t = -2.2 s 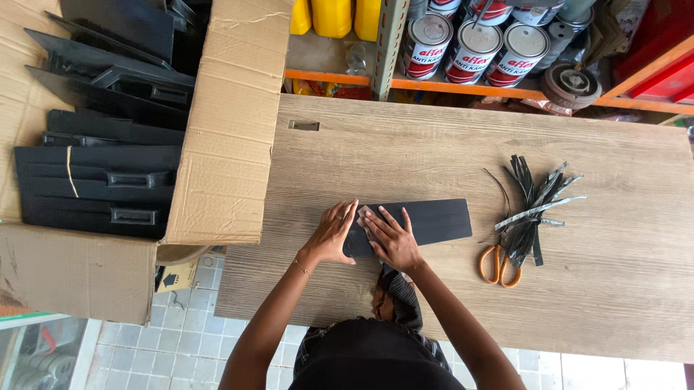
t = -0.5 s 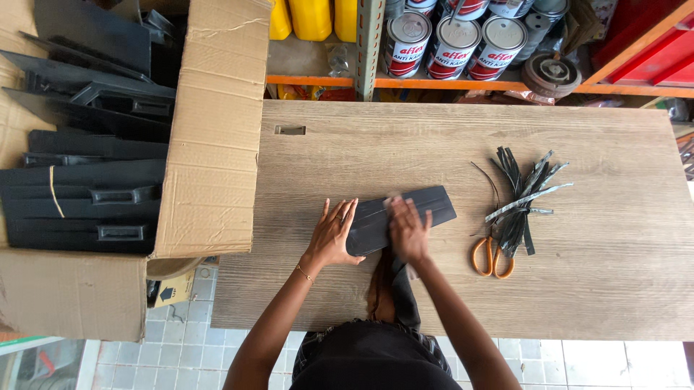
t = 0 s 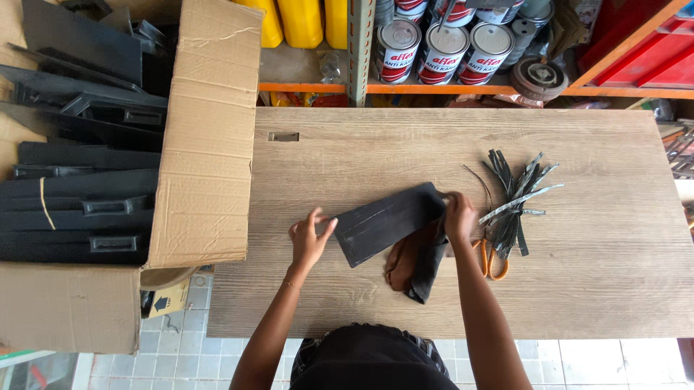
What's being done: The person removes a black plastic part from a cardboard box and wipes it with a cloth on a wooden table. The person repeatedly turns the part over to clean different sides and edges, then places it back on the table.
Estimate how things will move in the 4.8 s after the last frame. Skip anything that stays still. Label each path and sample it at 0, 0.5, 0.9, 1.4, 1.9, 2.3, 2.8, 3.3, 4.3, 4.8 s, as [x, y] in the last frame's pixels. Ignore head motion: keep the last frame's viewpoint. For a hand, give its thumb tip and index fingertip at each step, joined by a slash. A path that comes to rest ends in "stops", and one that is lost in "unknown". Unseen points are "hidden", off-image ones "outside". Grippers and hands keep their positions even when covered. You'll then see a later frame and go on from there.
black plastic trowel: [390, 222] [373, 219] [382, 206] [384, 216] stops
brown and black cloth: [418, 258] [417, 246] [416, 252] [414, 266] [402, 268] [393, 249] [399, 254] [428, 239] [442, 244] [443, 246]
left hand: [336, 222]/[321, 208] [334, 218]/[329, 213] [331, 219]/[335, 222] [328, 243]/[329, 242] [333, 258]/[336, 250] [349, 225]/[349, 214] [354, 226]/[350, 212] [352, 225]/[350, 212] [351, 216]/[334, 197] [365, 218]/[337, 191]
right hand: [451, 196]/[448, 192] [419, 190]/[421, 189] [434, 210]/[433, 210] [445, 248]/[441, 246] [430, 217]/[432, 211] [354, 233]/[350, 215] [367, 233]/[374, 210] [382, 221]/[388, 204] [399, 217]/[409, 198] [399, 223]/[413, 201]

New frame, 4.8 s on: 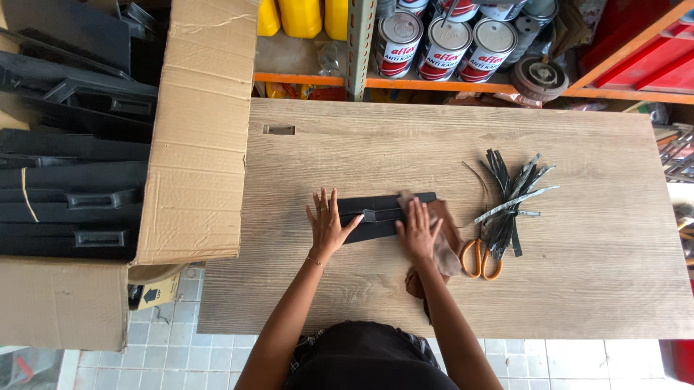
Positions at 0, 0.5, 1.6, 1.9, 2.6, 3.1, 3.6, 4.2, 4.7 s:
brown and black cloth: [439, 247] [430, 241] [395, 256] [392, 254] [437, 253] [426, 235] [449, 239] [449, 240] [438, 247]
left hand: [363, 218]/[334, 190] [363, 220]/[336, 191] [361, 221]/[344, 192] stops
right hand: [396, 223]/[411, 201] [375, 233]/[391, 208] [331, 266]/[339, 231] [331, 271]/[336, 235] [386, 261]/[389, 229] [373, 217]/[376, 198] [408, 210]/[419, 190] [402, 221]/[418, 199] [383, 238]/[400, 212]

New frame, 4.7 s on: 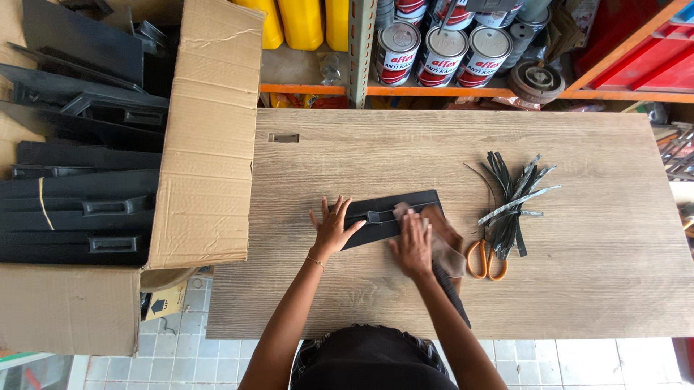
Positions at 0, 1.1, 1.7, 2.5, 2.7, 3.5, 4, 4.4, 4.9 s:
thin black tie strip: [490, 194] [490, 194] [490, 194] [490, 197] [493, 195] [427, 215] [394, 223] [399, 234] [388, 237]
left hand: [364, 222]/[351, 198] [377, 255]/[361, 229] [463, 230]/[464, 223] [472, 207]/[471, 197] [463, 206]/[460, 197] [421, 186]/[424, 193] [391, 242]/[383, 205] [379, 268]/[382, 218] [354, 261]/[355, 218]
right hand: [388, 240]/[404, 214] [380, 232]/[386, 211] [478, 214]/[482, 210] [488, 208]/[495, 210] [490, 202]/[498, 204] [436, 223]/[436, 219] [399, 226]/[400, 224] [420, 243]/[420, 239] [399, 238]/[399, 236]

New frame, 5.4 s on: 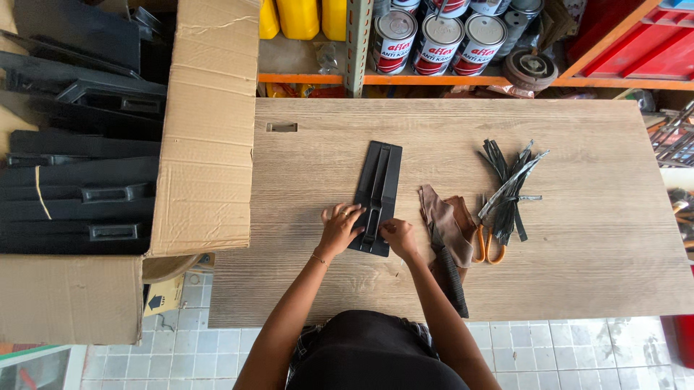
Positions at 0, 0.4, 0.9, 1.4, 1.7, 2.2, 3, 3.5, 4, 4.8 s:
thin black tie strip: [376, 229] [368, 238] [373, 231] [370, 220] [372, 214] [374, 212] [378, 207] [376, 212] [382, 215] [387, 200]
left hand: [364, 229]/[365, 209] [354, 235]/[350, 234] [364, 225]/[362, 225] [367, 218]/[364, 217] [371, 212]/[369, 211] [376, 211]/[375, 209] [370, 206]/[368, 206] [375, 211]/[373, 209] [372, 209]/[370, 208] [377, 213]/[378, 208]
right hand: [378, 229]/[378, 224] [376, 240]/[375, 233] [385, 237]/[379, 233] [375, 223]/[376, 223] [373, 220]/[374, 215] [372, 221]/[379, 217] [389, 206]/[389, 209] [373, 219]/[375, 209] [393, 220]/[393, 216] [402, 186]/[403, 185]

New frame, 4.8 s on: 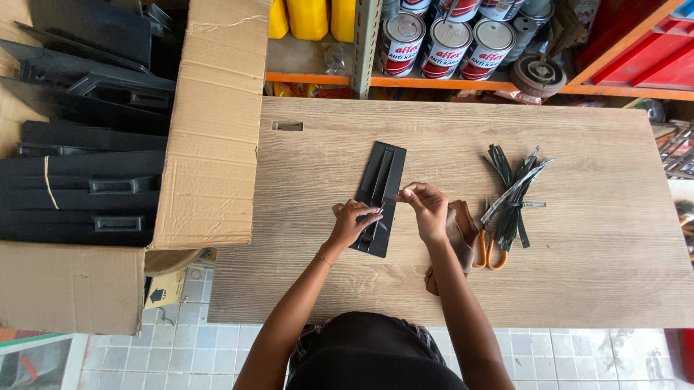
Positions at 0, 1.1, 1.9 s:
right hand: [404, 190]/[405, 190] [399, 221]/[398, 218] [378, 210]/[377, 206]

